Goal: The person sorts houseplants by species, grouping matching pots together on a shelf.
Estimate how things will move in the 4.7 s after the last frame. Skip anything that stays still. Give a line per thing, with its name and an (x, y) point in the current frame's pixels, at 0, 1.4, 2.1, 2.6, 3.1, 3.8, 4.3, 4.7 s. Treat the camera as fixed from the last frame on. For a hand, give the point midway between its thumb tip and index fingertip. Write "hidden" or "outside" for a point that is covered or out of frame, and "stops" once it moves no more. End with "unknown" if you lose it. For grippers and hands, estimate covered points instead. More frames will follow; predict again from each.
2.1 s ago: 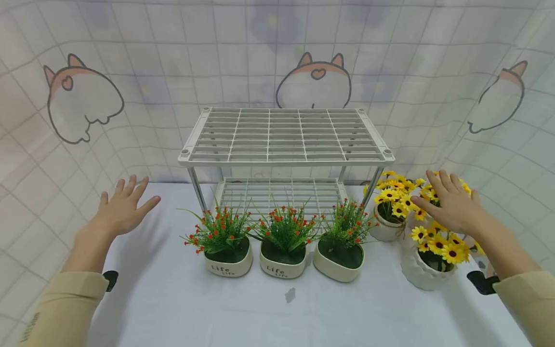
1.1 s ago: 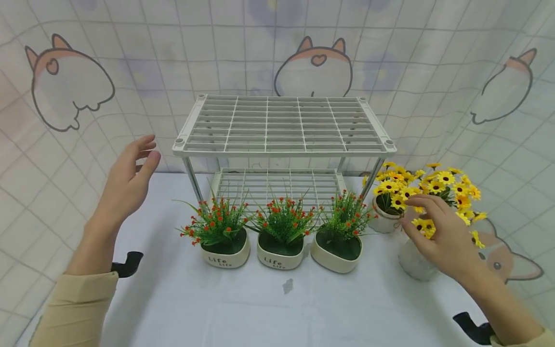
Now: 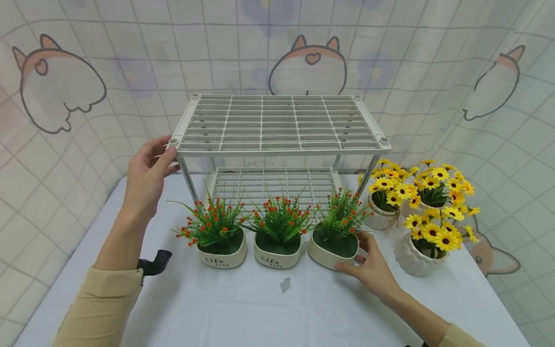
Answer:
orange-flowered plant in plain cream pot: (336, 238) (359, 229) (358, 205) (347, 160) (312, 117) (278, 102) (250, 99) (232, 95)
right hand: (342, 243) (361, 234) (363, 216) (351, 174) (318, 133) (292, 121) (265, 118) (246, 113)

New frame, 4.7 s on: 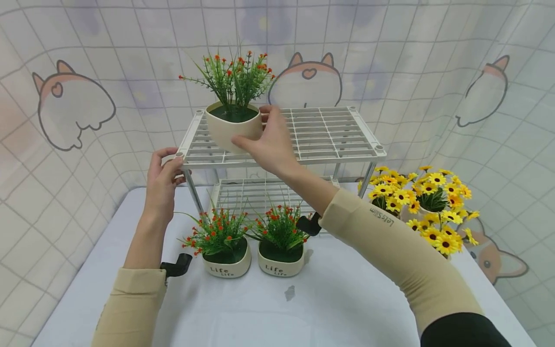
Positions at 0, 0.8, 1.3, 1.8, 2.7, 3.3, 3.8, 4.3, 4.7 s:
orange-flowered plant in plain cream pot: (234, 109) (221, 103) stops
orange-flowered plant in cream 'Life' pot: (281, 246) (281, 246) (281, 246) (281, 246) (281, 246) (281, 246) (282, 244) (286, 245) (301, 243)
right hand: (247, 125) (238, 120) (259, 145) (311, 184) (315, 241) (296, 245) (290, 245) (295, 246) (309, 244)

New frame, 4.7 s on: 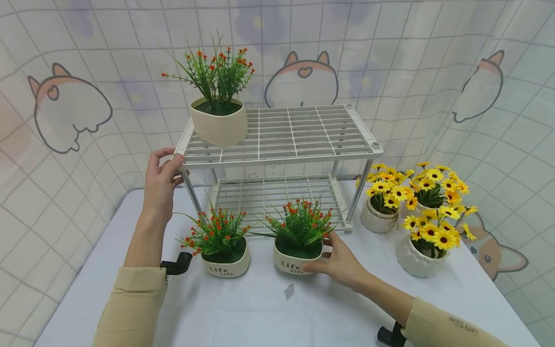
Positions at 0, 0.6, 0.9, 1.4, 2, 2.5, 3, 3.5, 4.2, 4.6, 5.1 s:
orange-flowered plant in cream 'Life' pot: (299, 241) (317, 228) (318, 219) (317, 191) (313, 132) (298, 107) (286, 105) (277, 103) stops
right hand: (308, 243) (328, 230) (328, 223) (326, 198) (323, 142) (308, 122) (297, 117) (289, 116) (291, 117) (299, 124) (299, 163)

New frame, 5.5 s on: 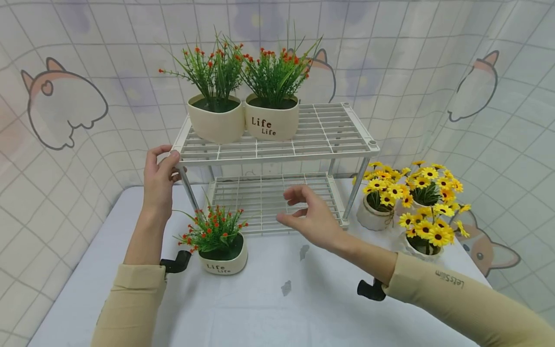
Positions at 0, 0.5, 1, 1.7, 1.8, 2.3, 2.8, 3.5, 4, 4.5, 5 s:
orange-flowered plant in cream 'Life' pot: (221, 244) (221, 244) (221, 244) (220, 244) (220, 244) (228, 244) (250, 241) (285, 231) (305, 214) (324, 179) (338, 140)
right hand: (281, 205) (263, 231) (245, 241) (232, 245) (232, 245) (238, 244) (260, 241) (296, 233) (316, 216) (333, 185) (347, 152)

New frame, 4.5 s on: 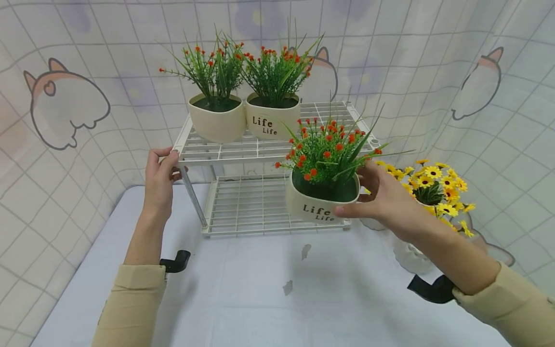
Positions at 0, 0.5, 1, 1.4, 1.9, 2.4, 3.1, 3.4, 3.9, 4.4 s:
orange-flowered plant in cream 'Life' pot: (325, 178) (339, 139) (344, 104) (338, 97) (334, 96) stops
right hand: (334, 184) (348, 151) (352, 116) (347, 106) (343, 106) (355, 117) (388, 145) (399, 166) (419, 200) (433, 226)

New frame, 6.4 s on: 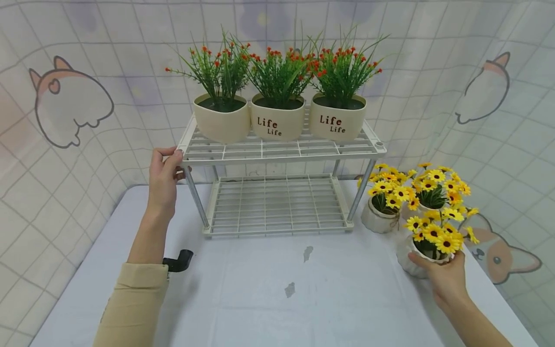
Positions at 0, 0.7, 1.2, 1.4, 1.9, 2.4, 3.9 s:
yellow daisies in white scalloped pot: (429, 246) (408, 248) (364, 236) (346, 229) (318, 214) (298, 203) (247, 196)
right hand: (424, 241) (404, 243) (359, 233) (343, 228) (316, 214) (301, 208) (255, 202)

